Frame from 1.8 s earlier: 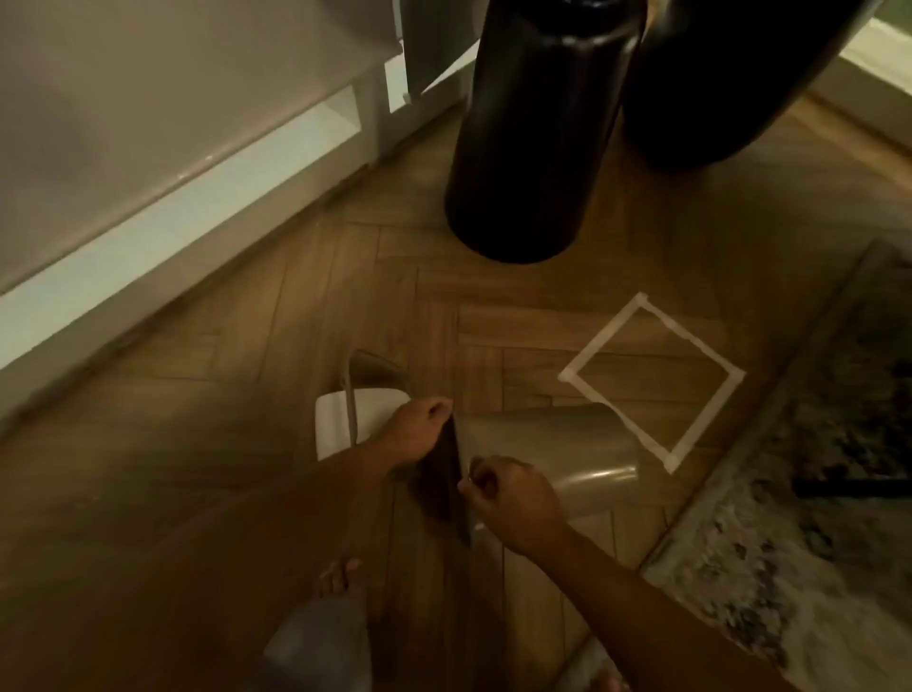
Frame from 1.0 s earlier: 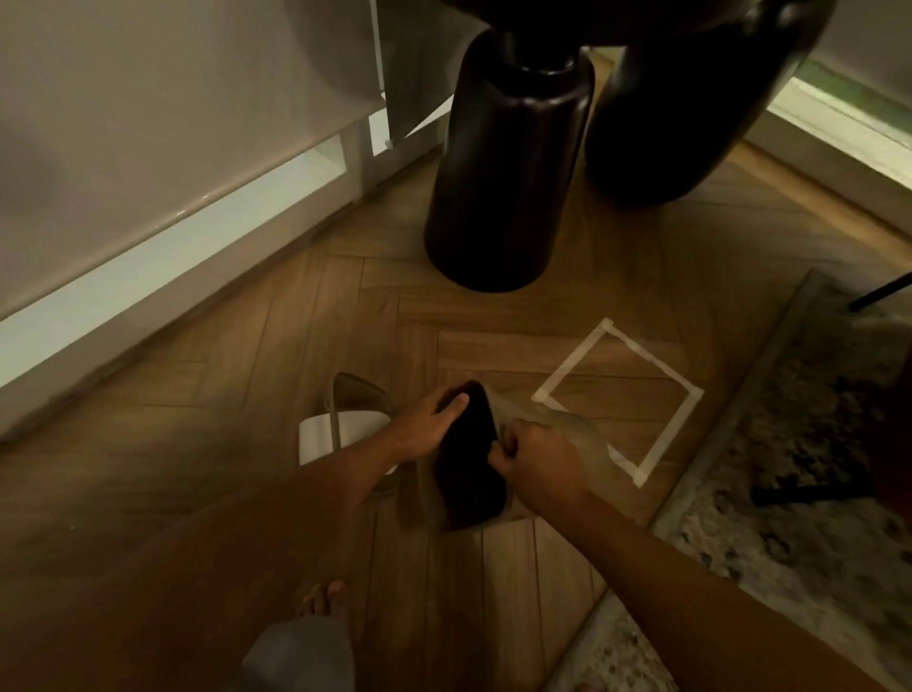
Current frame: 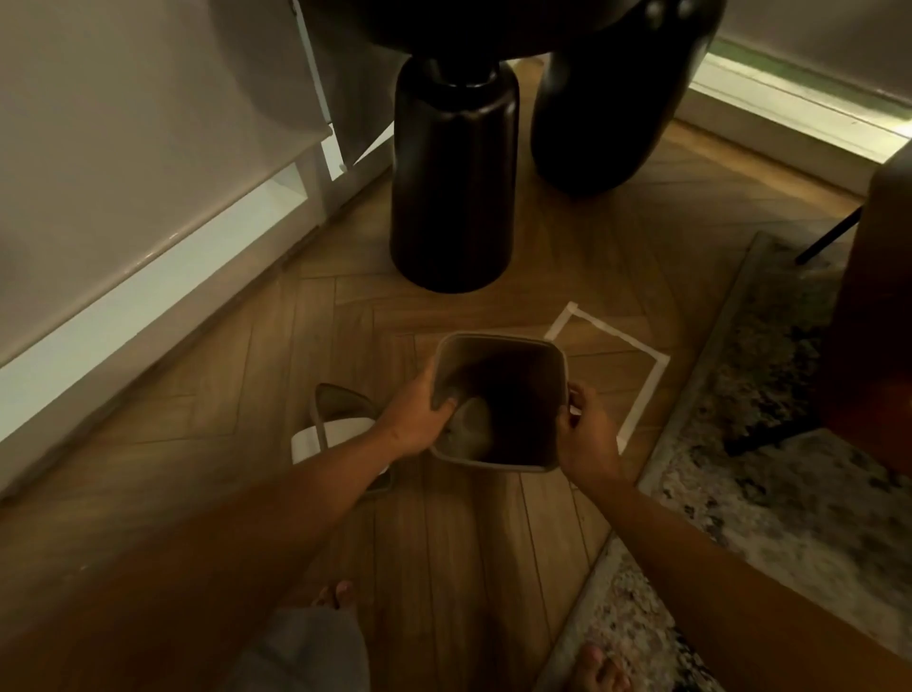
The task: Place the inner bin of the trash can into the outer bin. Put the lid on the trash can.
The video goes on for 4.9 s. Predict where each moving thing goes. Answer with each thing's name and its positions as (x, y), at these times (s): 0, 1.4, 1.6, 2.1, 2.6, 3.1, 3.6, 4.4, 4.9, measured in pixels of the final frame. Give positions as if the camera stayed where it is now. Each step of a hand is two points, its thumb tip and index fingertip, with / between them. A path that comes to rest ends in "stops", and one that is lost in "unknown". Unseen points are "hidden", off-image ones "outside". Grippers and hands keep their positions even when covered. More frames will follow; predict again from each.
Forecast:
beige plastic trash can body: (496, 408) (498, 441) stops
trash can lid with white swing flap: (341, 437) (341, 437) (341, 437) (325, 449) (286, 387) (335, 300) (501, 353) (511, 405) (505, 415)
left hand: (455, 402)/(444, 348) (306, 395)/(309, 378) (272, 404)/(274, 393) (246, 439)/(248, 428) (248, 401)/(230, 385) (267, 301)/(237, 285) (444, 308)/(417, 287) (512, 375)/(469, 366) (508, 385)/(462, 373)
right hand: (563, 403)/(564, 379) (406, 339)/(401, 322) (356, 364)/(354, 344) (310, 465)/(328, 453) (306, 392)/(311, 388) (390, 298)/(374, 305) (599, 330)/(574, 350) (588, 420)/(574, 443) (577, 438)/(567, 460)

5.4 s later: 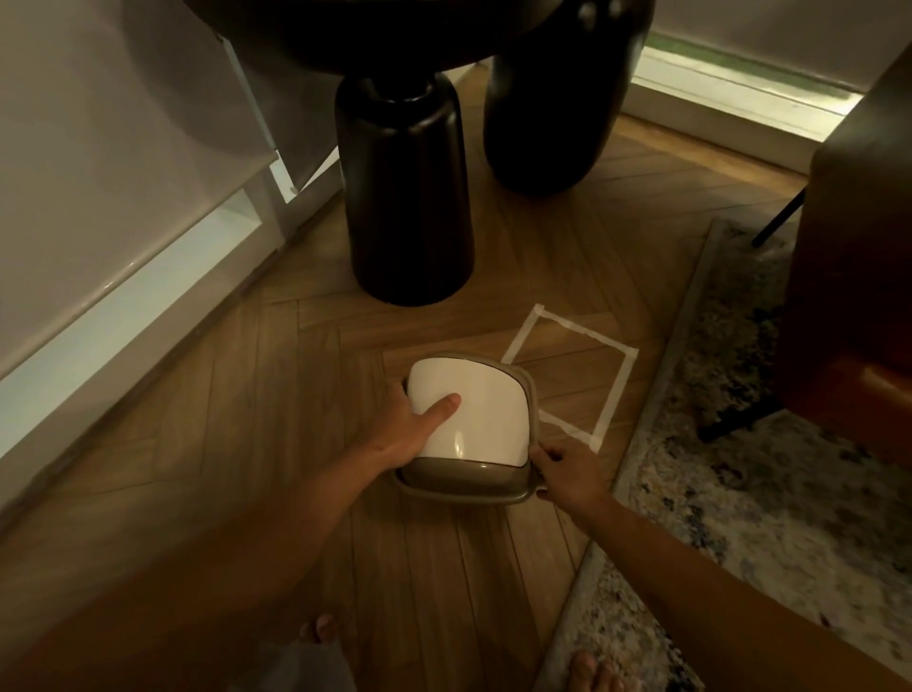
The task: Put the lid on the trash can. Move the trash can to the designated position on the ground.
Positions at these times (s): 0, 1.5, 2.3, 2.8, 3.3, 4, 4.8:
beige plastic trash can body: (465, 471) (462, 487) (496, 496) (507, 498) (499, 499) (500, 502) (499, 477)
trash can lid with white swing flap: (469, 422) (455, 425) (506, 432) (529, 440) (522, 439) (522, 436) (522, 414)
left hand: (459, 393)/(415, 382) (420, 412)/(392, 377) (481, 436)/(451, 380) (505, 440)/(474, 386) (492, 454)/(458, 370) (492, 452)/(467, 394) (491, 432)/(464, 384)
right hand: (530, 449)/(522, 459) (486, 411)/(502, 363) (517, 487)/(565, 409) (512, 515)/(586, 442) (503, 513)/(587, 437) (521, 489)/(600, 442) (516, 478)/(593, 420)

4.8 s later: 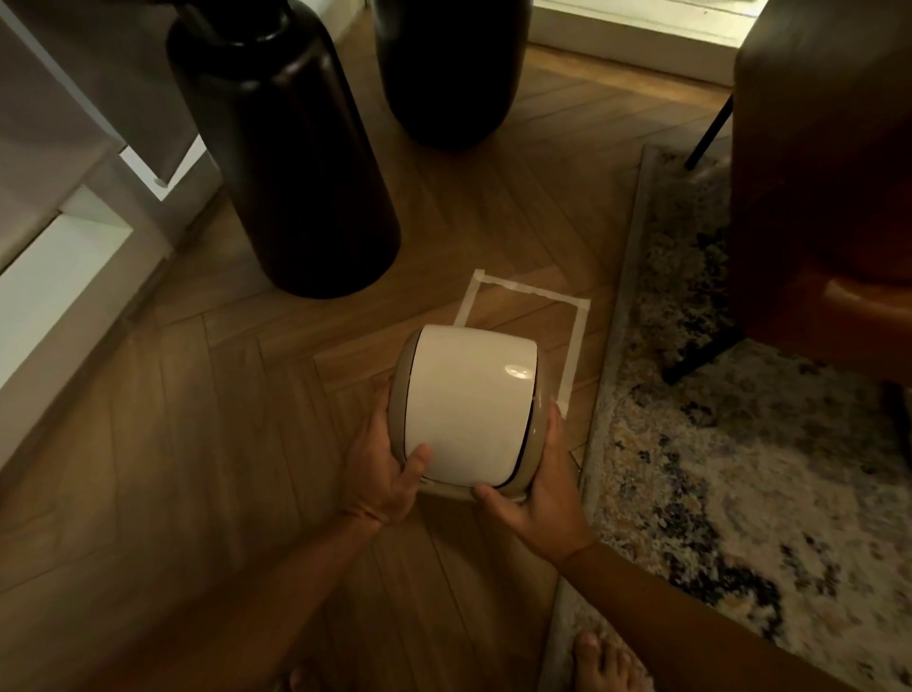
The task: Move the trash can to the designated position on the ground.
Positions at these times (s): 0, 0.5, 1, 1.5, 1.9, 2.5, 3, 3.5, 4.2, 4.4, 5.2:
beige plastic trash can body: (456, 482) (452, 362) (457, 297) (456, 276) (458, 274) (459, 275) (468, 278) (529, 302) (546, 319) (554, 333) (561, 333)
trash can lid with white swing flap: (469, 405) (451, 294) (456, 221) (454, 197) (455, 195) (455, 197) (466, 198) (542, 224) (562, 240) (574, 255) (583, 251)
left hand: (434, 437)/(397, 382) (427, 321)/(383, 293) (440, 251)/(394, 220) (442, 239)/(401, 198) (418, 202)/(386, 183) (412, 200)/(400, 201) (424, 201)/(407, 202) (512, 223)/(477, 221) (526, 270)/(491, 245) (540, 288)/(502, 259) (556, 316)/(516, 226)
right hand: (474, 480)/(549, 395) (464, 360)/(512, 276) (474, 279)/(510, 212) (470, 252)/(504, 195) (502, 192)/(505, 207) (499, 209)/(506, 213) (509, 217)/(516, 217) (586, 249)/(595, 241) (608, 294)/(614, 274) (622, 313)/(630, 288) (571, 324)/(640, 249)

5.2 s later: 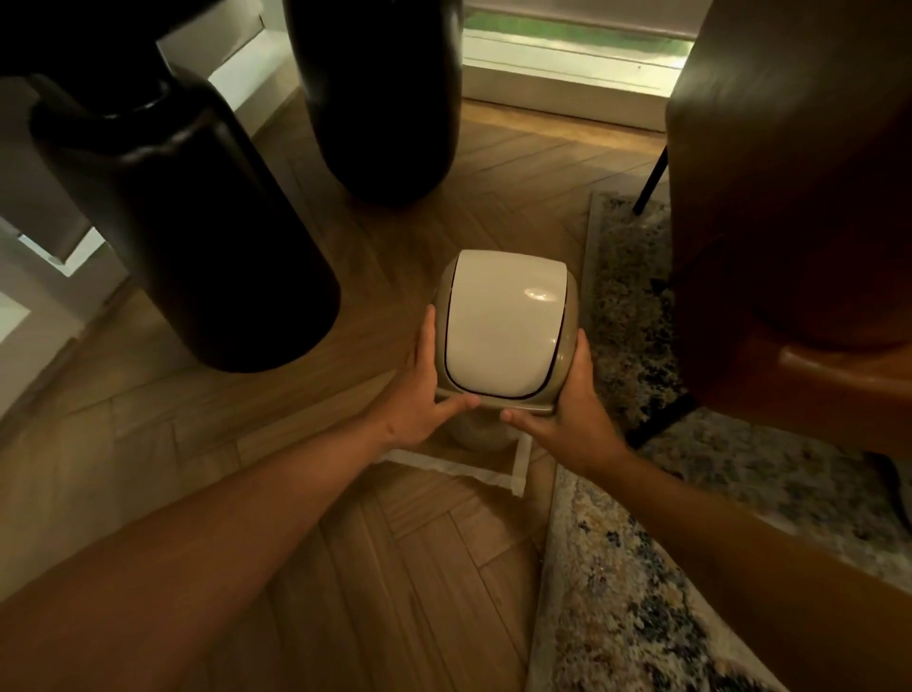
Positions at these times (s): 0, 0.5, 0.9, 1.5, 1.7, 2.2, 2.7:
beige plastic trash can body: (487, 419) (469, 401) (466, 398) (465, 396) stops
trash can lid with white swing flap: (506, 324) (484, 305) (483, 304) (478, 303) stops
left hand: (482, 398)/(428, 299) (453, 378)/(411, 277) (450, 376)/(409, 275) (451, 374)/(406, 270) (443, 376)/(406, 265) stops
right hand: (496, 411)/(571, 317) (472, 390)/(551, 303) (470, 390)/(548, 305) (481, 389)/(546, 289) (490, 394)/(556, 276) (470, 386)/(554, 279) (467, 384)/(553, 276)

